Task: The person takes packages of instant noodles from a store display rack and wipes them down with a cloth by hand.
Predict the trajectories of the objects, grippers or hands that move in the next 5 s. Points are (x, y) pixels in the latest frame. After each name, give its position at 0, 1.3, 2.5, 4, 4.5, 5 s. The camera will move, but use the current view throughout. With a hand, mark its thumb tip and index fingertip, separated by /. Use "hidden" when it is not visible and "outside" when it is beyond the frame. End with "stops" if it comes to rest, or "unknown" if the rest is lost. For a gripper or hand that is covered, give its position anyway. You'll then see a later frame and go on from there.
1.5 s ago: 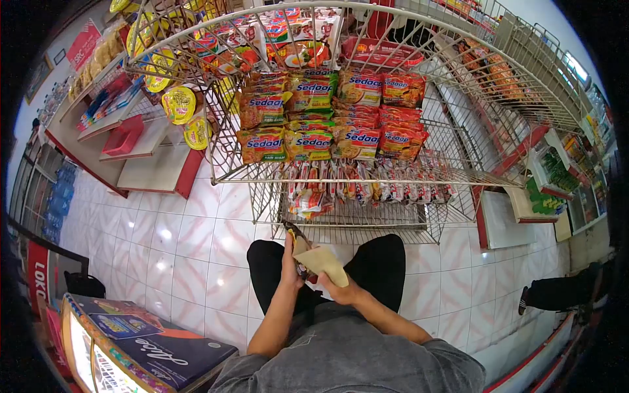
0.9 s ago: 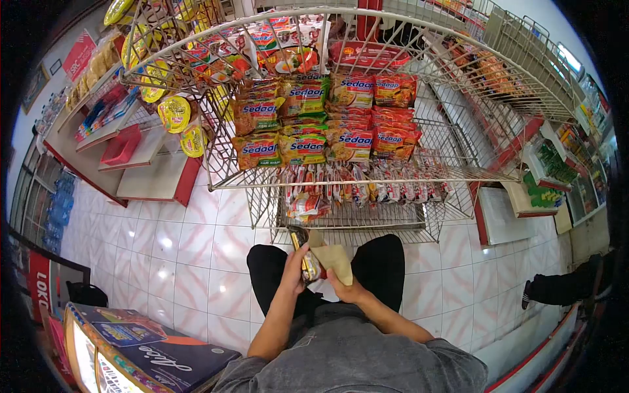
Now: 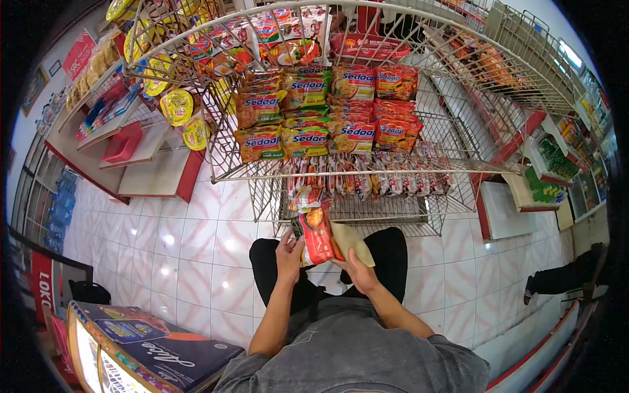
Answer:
pale yellow cloth: (353, 244) (381, 245) (396, 244) (387, 250) stops
red-orange Sedaap noodle packet: (318, 237) (337, 243) (402, 88) stops
left hand: (294, 236)/(296, 230) (334, 254)/(336, 235) (400, 91)/(400, 75) (320, 212)/(297, 189) (316, 211)/(298, 191) (322, 215)/(305, 196)
right hand: (350, 250)/(335, 245) (373, 251)/(370, 247) (398, 246)/(397, 245) (396, 248)/(392, 248) stops

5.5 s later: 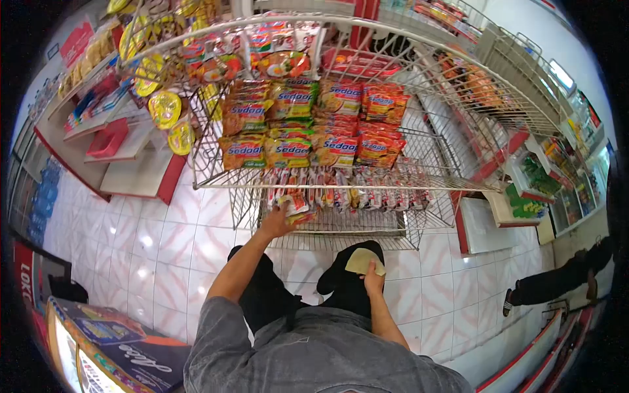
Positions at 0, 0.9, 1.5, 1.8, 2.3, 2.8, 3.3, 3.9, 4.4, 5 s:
pair of white and orange noodle packets: (296, 207) (298, 207) (294, 206) (289, 207) (295, 241) (286, 134) (288, 153) (295, 160) stops
left hand: (295, 225)/(287, 199) (289, 221)/(290, 195) (290, 220)/(288, 195) (282, 217)/(274, 199) (273, 259)/(272, 221) (269, 161)/(259, 128) (278, 169)/(274, 138) (287, 177)/(282, 141) (288, 160)/(275, 139) (292, 178)/(278, 141)

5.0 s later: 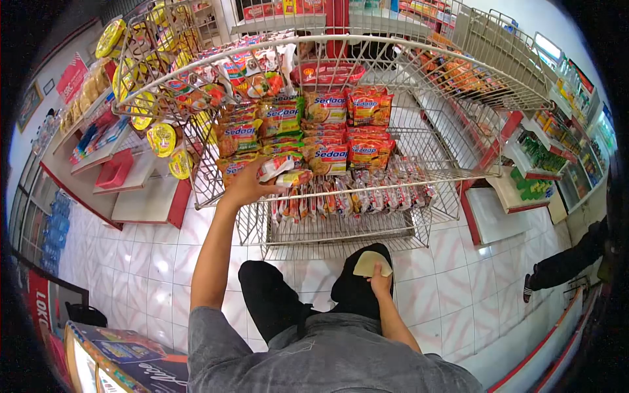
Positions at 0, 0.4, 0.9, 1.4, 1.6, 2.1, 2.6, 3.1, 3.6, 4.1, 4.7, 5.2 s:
pale yellow cloth: (371, 263) (373, 264) (371, 264) (373, 265) (371, 263) (371, 263) (372, 264) (372, 263) (356, 259) (363, 264) (355, 271) (352, 262)
red Selera Pedas noodle packets: (328, 74) (328, 74) (328, 74) (328, 74) (328, 74) (333, 72) (331, 57) outside (316, 253) (333, 253) (316, 249) (305, 251)
left hand: (283, 190)/(267, 157) (287, 191)/(271, 154) (304, 103)/(304, 76) (304, 61)/(297, 53) (309, 75)/(294, 74) (310, 75)/(298, 67) (304, 29)/(310, 23) outside (301, 213)/(306, 215) (304, 235)/(306, 229) (289, 251)/(294, 247) (265, 246)/(289, 239)
right hand: (378, 262)/(374, 264) (377, 262)/(377, 263) (375, 262)/(371, 263) (378, 264)/(375, 263) (376, 262)/(372, 262) (379, 263)/(375, 262) (380, 263)/(375, 262) (379, 261)/(373, 262) (352, 256)/(346, 248) (351, 253)/(348, 240) (336, 264)/(339, 250) (333, 262)/(333, 243)

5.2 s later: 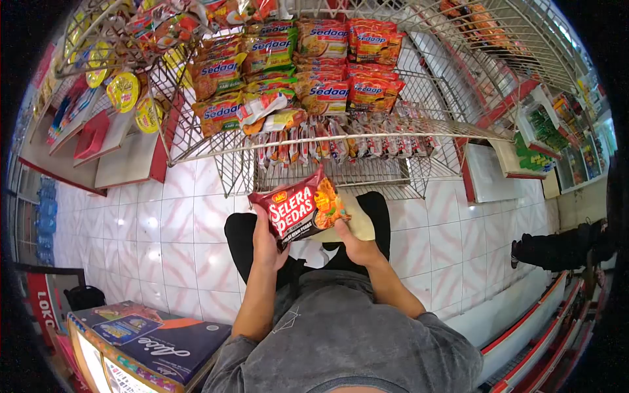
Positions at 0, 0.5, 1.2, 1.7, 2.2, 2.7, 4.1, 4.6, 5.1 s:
pale yellow cloth: (356, 222) (349, 206) (334, 206) (324, 206) (323, 205) (350, 198) (344, 212) (324, 229) (335, 225)
red Selera Pedas noodle packets: (300, 208) (312, 220) (306, 218) (296, 212) (292, 205) (302, 211) (311, 220) (303, 232) (314, 242)
left hand: (253, 205)/(280, 194) (289, 209)/(306, 219) (286, 208)/(308, 210) (275, 204)/(297, 194) (266, 203)/(287, 189) (264, 206)/(284, 196) (302, 217)/(297, 213) (293, 220)/(317, 220) (304, 219)/(326, 214)
right hand: (335, 222)/(333, 199) (335, 219)/(339, 199) (321, 223)/(323, 200) (315, 222)/(321, 192) (317, 225)/(324, 191) (342, 206)/(341, 194) (330, 224)/(324, 214) (320, 233)/(319, 213) (333, 239)/(335, 217)

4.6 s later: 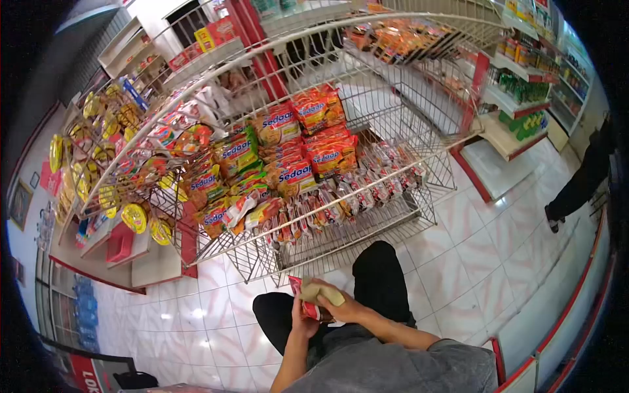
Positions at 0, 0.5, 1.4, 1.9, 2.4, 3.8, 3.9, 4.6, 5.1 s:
pale yellow cloth: (322, 293) (327, 288) (334, 282) (320, 296) (318, 295) (318, 274) (315, 277) (321, 284) (330, 280)
red Selera Pedas noodle packets: (306, 300) (318, 305) (315, 291) (289, 289) (294, 293) (311, 296) (309, 297) (289, 289) (305, 288)
left hand: (294, 292)/(317, 287) (304, 288)/(325, 279) (304, 282)/(317, 277) (277, 284)/(297, 276) (283, 286)/(301, 278) (305, 288)/(313, 280) (301, 287)/(312, 279) (270, 284)/(289, 272) (295, 282)/(296, 280)
right hand: (318, 297)/(316, 281) (327, 300)/(325, 281) (325, 294)/(321, 287) (316, 308)/(312, 294) (314, 307)/(310, 299) (311, 286)/(309, 273) (312, 287)/(310, 275) (315, 293)/(315, 285) (325, 286)/(322, 278)

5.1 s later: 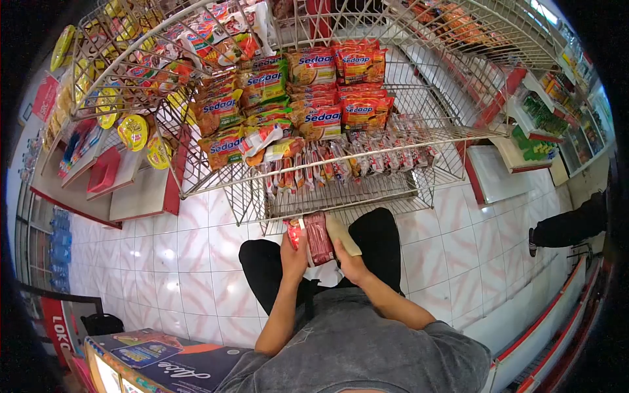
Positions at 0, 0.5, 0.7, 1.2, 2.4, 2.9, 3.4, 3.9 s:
pale yellow cloth: (341, 235) (322, 246) (318, 250) (340, 231) (337, 229) (325, 237) (334, 220) (336, 230)
red Selera Pedas noodle packets: (312, 239) (307, 254) (299, 249) (293, 241) (295, 231) (298, 229) (329, 255) (330, 264)
left hand: (302, 231)/(302, 229) (287, 235)/(307, 230) (282, 234)/(300, 231) (265, 232)/(287, 225) (282, 225)/(290, 220) (302, 234)/(299, 225) (325, 241)/(323, 234) (332, 251)/(330, 248)
right hand: (336, 240)/(331, 231) (317, 256)/(312, 247) (313, 262)/(306, 253) (329, 243)/(326, 236) (330, 229)/(326, 224) (319, 250)/(318, 238) (342, 222)/(333, 221) (334, 228)/(333, 229)

